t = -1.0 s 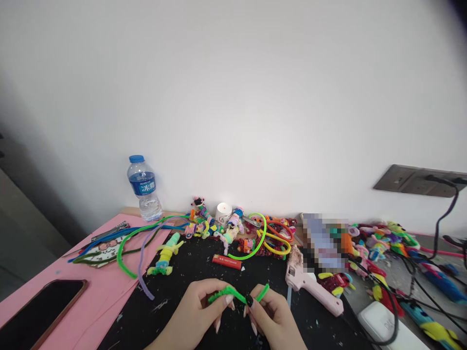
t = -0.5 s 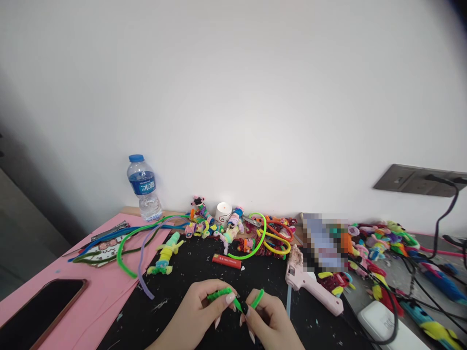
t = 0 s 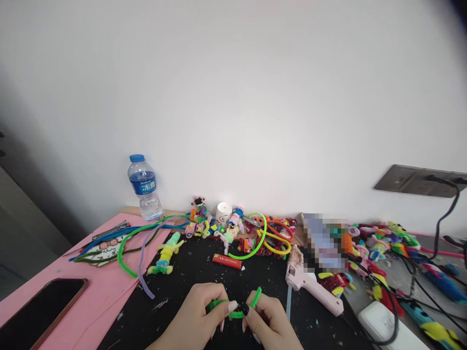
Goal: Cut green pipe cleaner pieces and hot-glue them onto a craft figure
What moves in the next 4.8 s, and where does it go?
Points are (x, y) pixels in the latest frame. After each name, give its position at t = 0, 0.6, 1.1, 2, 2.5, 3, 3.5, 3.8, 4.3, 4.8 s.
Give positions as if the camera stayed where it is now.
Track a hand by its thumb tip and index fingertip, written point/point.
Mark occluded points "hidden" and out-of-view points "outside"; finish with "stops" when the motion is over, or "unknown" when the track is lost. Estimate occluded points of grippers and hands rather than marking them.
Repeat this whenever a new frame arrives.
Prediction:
green zigzag pipe cleaner: (233, 313) (239, 288) (234, 295) (236, 296) (238, 293) (245, 298) stops
left hand: (235, 303)/(223, 325) (235, 295)/(234, 283) (235, 303)/(237, 322) (238, 296)/(238, 318) (240, 300)/(238, 319) (249, 323)/(244, 340) (240, 323)/(238, 331) (239, 320)/(235, 335) (240, 322)/(236, 335) (237, 320)/(238, 321)
right hand: (243, 305)/(243, 328) (253, 289)/(253, 307) (243, 298)/(245, 320) (242, 301)/(243, 321) (245, 299)/(246, 316) (243, 308)/(246, 330) (246, 304)/(242, 320) (246, 304)/(241, 318) (247, 304)/(240, 307) (247, 304)/(240, 309)

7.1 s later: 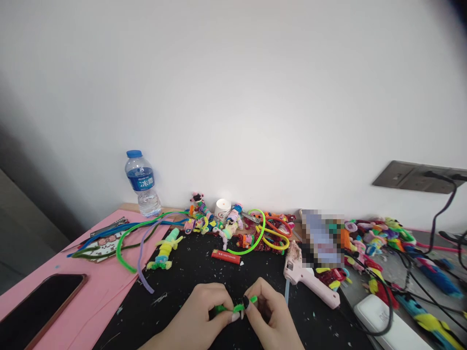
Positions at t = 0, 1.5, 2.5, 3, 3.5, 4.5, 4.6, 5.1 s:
green zigzag pipe cleaner: (235, 308) (231, 298) (230, 302) (227, 303) (234, 284) (220, 292) (219, 292) (223, 312)
left hand: (234, 311)/(235, 323) (233, 301)/(238, 291) (233, 302)/(240, 298) (231, 292)/(232, 300) (238, 296)/(238, 290) (238, 288)/(233, 308) (239, 289)/(232, 308) (242, 319)/(228, 330)
right hand: (242, 300)/(248, 310) (243, 294)/(247, 311) (242, 293)/(248, 313) (242, 293)/(245, 315) (254, 282)/(257, 303) (239, 308)/(242, 324) (238, 309)/(242, 325) (243, 302)/(249, 323)

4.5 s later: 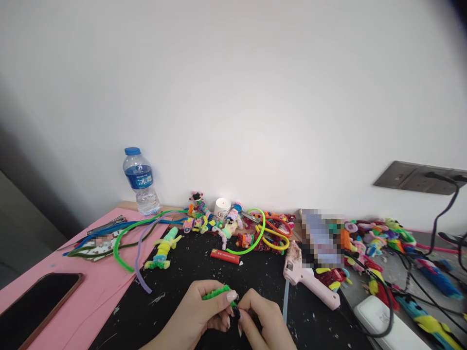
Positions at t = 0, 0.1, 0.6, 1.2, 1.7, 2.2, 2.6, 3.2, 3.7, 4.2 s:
green zigzag pipe cleaner: (219, 293) (218, 293) (222, 313) (239, 294) (244, 292) (236, 295) (235, 296) (239, 302) (234, 285) (233, 284)
left hand: (237, 289)/(232, 309) (238, 290)/(231, 309) (241, 321)/(227, 332) (234, 287)/(228, 285) (236, 303)/(227, 317) (237, 311)/(237, 325) (236, 312)/(237, 335) (240, 312)/(247, 298) (234, 297)/(243, 299) (231, 297)/(241, 303)
right hand: (238, 310)/(241, 326) (237, 310)/(241, 327) (242, 304)/(248, 324) (253, 282)/(255, 305) (255, 285)/(258, 308) (242, 297)/(249, 316) (241, 297)/(251, 320) (242, 298)/(250, 322) (243, 293)/(239, 305) (242, 301)/(233, 308)

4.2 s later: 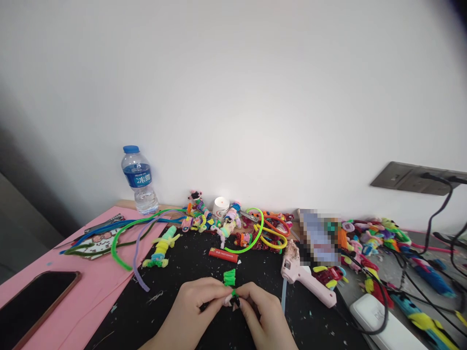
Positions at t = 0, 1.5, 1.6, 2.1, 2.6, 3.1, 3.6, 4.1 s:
green zigzag pipe cleaner: (231, 282) (218, 268) (217, 270) (217, 263) (211, 265) (212, 271) (217, 285) (219, 290)
red and yellow scissors: (267, 228) (267, 228) (267, 228) (266, 229) (285, 228) (277, 245) (252, 251) (241, 267)
curved lime green pipe cleaner: (258, 233) (258, 233) (258, 233) (258, 233) (258, 233) (258, 233) (258, 233) (226, 252)
left hand: (229, 295)/(239, 300) (222, 270)/(220, 261) (223, 272)/(221, 264) (216, 271)/(218, 253) (209, 272)/(220, 255) (218, 270)/(227, 262) (218, 274)/(222, 253) (220, 285)/(230, 261)
right hand: (240, 298)/(231, 305) (250, 291)/(240, 284) (259, 280)/(249, 268) (272, 229)/(272, 222) (305, 232)/(306, 235) (289, 245)/(294, 252) (279, 257)/(271, 253) (264, 268)/(257, 268)

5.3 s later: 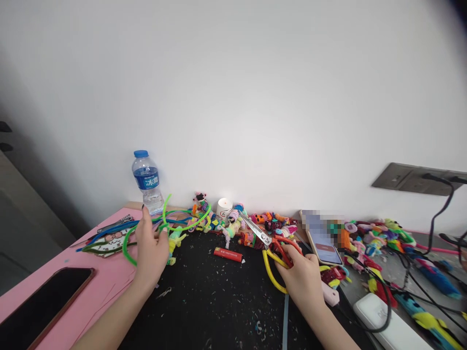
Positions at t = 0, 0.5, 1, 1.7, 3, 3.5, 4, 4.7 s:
green zigzag pipe cleaner: (160, 233) (208, 248) (233, 291) (224, 267) (219, 262) (218, 262) (213, 256) (214, 253)
red and yellow scissors: (270, 245) (276, 260) (259, 272) (267, 264) (252, 288) (252, 285) (257, 281) (255, 277)
left hand: (166, 225)/(147, 207) (211, 247)/(211, 249) (242, 292)/(239, 300) (227, 265)/(227, 276) (225, 260)/(222, 271) (226, 260)/(221, 271) (221, 254)/(219, 264) (219, 251)/(216, 257)
right hand: (283, 260)/(279, 249) (263, 264)/(267, 264) (244, 285)/(253, 280) (253, 271)/(262, 277) (249, 299)/(257, 311) (244, 290)/(261, 318) (258, 276)/(257, 308) (254, 300)/(261, 285)

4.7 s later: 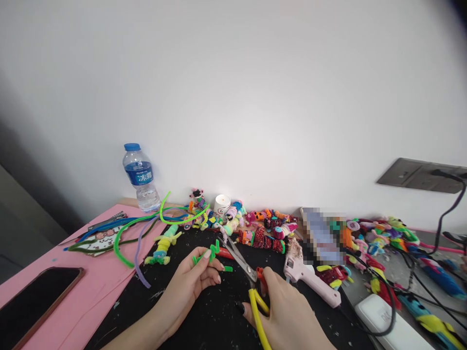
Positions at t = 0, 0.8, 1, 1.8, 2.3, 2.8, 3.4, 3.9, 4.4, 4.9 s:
green zigzag pipe cleaner: (209, 254) (219, 264) (220, 264) (222, 271) (212, 258) (219, 265) (222, 273) (220, 273) (214, 256) (220, 265)
red and yellow scissors: (252, 280) (245, 289) (245, 289) (250, 287) (246, 283) (245, 289) (245, 296) (248, 293) (248, 285) (247, 288)
left hand: (214, 252)/(212, 257) (222, 262)/(224, 272) (222, 261)/(223, 274) (222, 263)/(217, 279) (214, 252)/(210, 264) (221, 261)/(220, 273) (225, 269)/(222, 285) (224, 264)/(221, 279) (218, 259)/(221, 261) (224, 267)/(225, 272)
right hand: (252, 303)/(259, 287) (244, 318)/(253, 294) (245, 316)/(254, 298) (247, 298)/(258, 311) (245, 319)/(255, 287) (243, 322)/(252, 290) (250, 312)/(262, 316) (249, 307)/(260, 313) (251, 313)/(257, 288) (247, 318)/(257, 297)

